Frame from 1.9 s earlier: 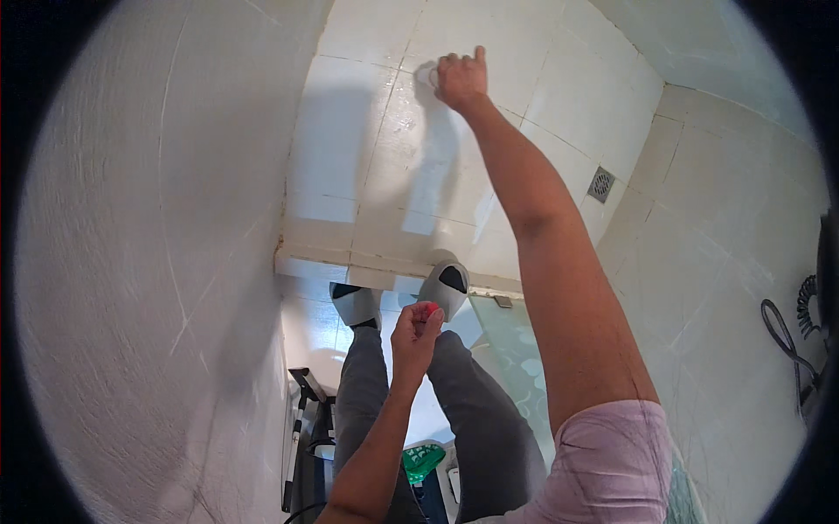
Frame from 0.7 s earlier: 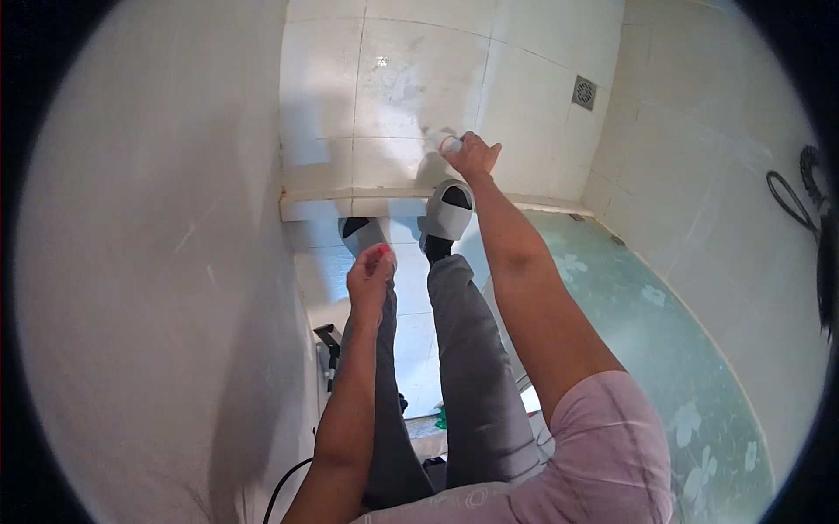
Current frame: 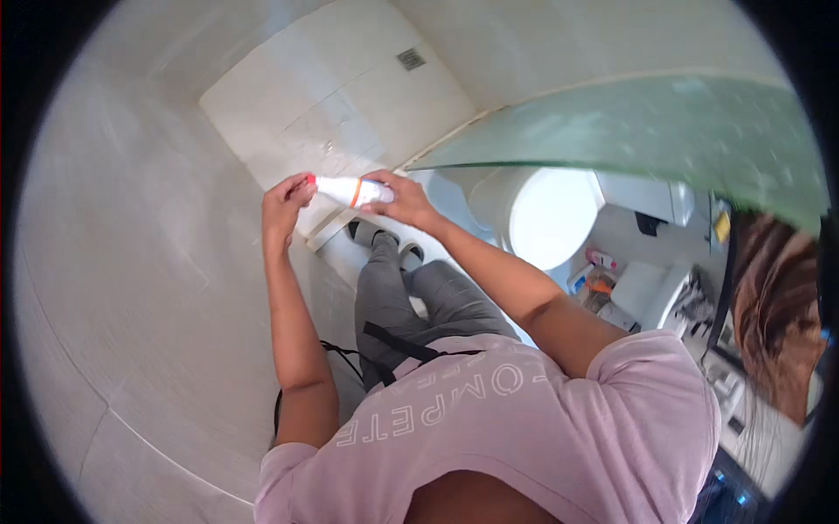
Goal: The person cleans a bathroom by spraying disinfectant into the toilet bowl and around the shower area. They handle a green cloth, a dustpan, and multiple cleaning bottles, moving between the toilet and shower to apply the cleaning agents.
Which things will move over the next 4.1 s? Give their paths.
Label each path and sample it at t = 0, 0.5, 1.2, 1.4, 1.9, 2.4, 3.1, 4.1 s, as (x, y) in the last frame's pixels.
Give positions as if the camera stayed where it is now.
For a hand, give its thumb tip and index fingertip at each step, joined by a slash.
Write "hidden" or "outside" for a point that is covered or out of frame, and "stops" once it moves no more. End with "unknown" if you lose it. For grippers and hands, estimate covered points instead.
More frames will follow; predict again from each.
white bleach bottle: (355, 193) (481, 265) (552, 329) (575, 344) (595, 392) (589, 412) (636, 404) (674, 350)
red bottle cap: (311, 181) (453, 234) (612, 319) (631, 345) (623, 388) (613, 410) (651, 400) hidden
left hand: (314, 187)/(312, 180) (464, 229)/(440, 237) (603, 308)/(605, 307) (628, 336)/(625, 335) (624, 388)/(620, 377) (614, 414)/(611, 408) (653, 402)/(649, 397) (677, 353)/(678, 352)
right hand: (365, 213)/(367, 184) (481, 294)/(499, 267) (566, 349)/(556, 327) (582, 363)/(577, 343) (593, 404)/(593, 398) (593, 415)/(588, 420) (640, 406)/(636, 412) (636, 394)/(631, 390)

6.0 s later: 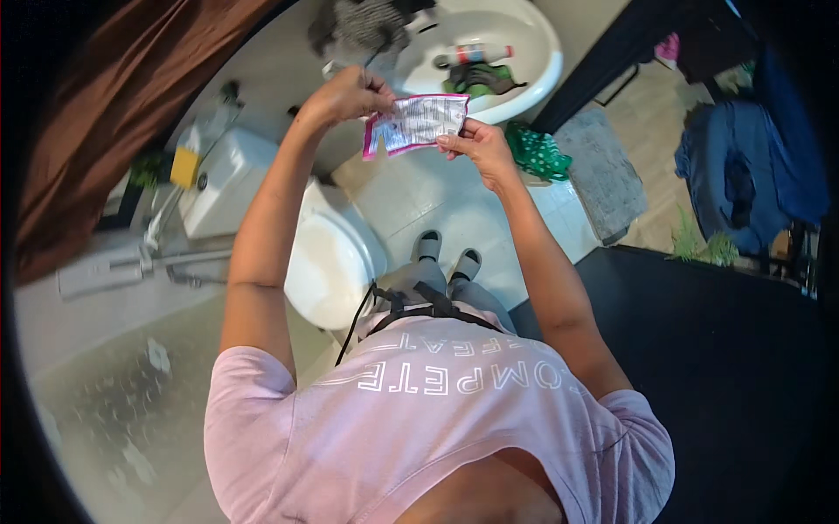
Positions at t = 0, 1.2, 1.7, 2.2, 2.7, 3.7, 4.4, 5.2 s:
pink and white sachet: (417, 123) (341, 252) (344, 262) (289, 273) (288, 268) (280, 274) (287, 280) (290, 287)
white toilet lid and seat: (328, 269) (346, 271) (305, 270) (266, 221) (254, 224) (247, 230) stops
left hand: (391, 110)/(387, 109) (342, 323)/(344, 324) (273, 317)/(281, 315) (215, 241)/(221, 239) (213, 244)/(218, 236) (292, 275)/(290, 273) (297, 283)/(295, 279) (300, 285)/(299, 280)
right hand: (440, 142)/(441, 127) (383, 260)/(384, 256) (385, 266)/(389, 260) (315, 264)/(316, 259) (310, 260)/(312, 255) (294, 272)/(294, 269) (301, 271)/(301, 268) (303, 276)/(305, 272)

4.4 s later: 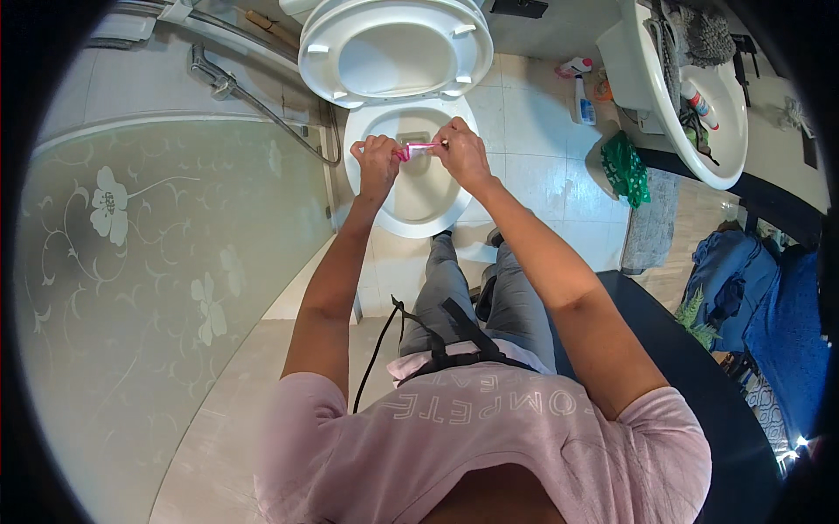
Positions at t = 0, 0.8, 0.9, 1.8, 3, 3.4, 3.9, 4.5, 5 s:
pink and white sachet: (416, 149) (419, 162) (421, 161) (428, 165) (444, 159) (534, 118) (722, 138) hidden hidden
left hand: (396, 156)/(401, 150) (404, 162)/(412, 155) (404, 161)/(412, 154) (411, 160)/(418, 157) (425, 159)/(427, 154) (516, 117)/(526, 109) (712, 129)/(719, 129) (619, 152)/(620, 149) (605, 79)/(602, 73)
right hand: (436, 148)/(437, 145) (438, 157)/(442, 153) (438, 159)/(442, 155) (446, 165)/(447, 161) (458, 166)/(463, 164) (518, 186)/(524, 178) (594, 225)/(594, 221) (597, 223)/(594, 219) (586, 208)/(585, 206)

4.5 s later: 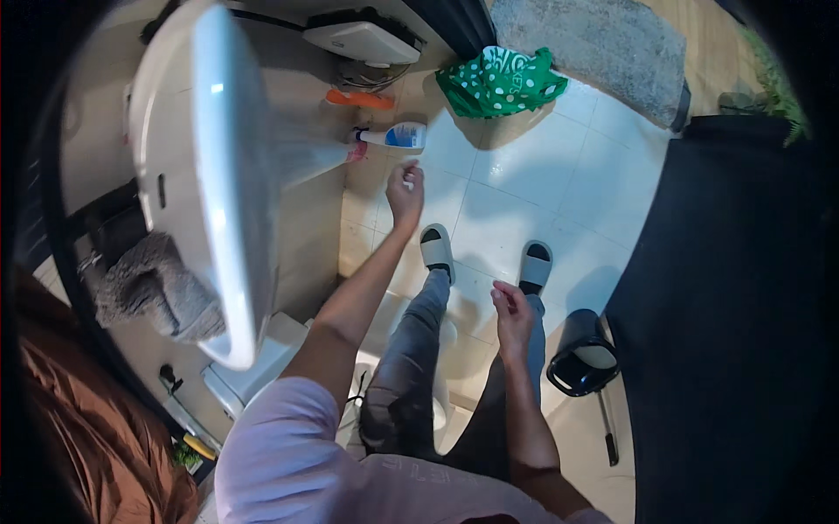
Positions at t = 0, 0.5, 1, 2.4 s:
orange spray bottle: (361, 100) (355, 104) (415, 112) (548, 218)
left hand: (413, 173)/(410, 168) (357, 96)/(351, 96) (412, 119)/(403, 115) (567, 200)/(569, 164)
right hand: (496, 293)/(496, 285) (476, 290)/(477, 282) (466, 279)/(468, 274) (534, 278)/(554, 238)

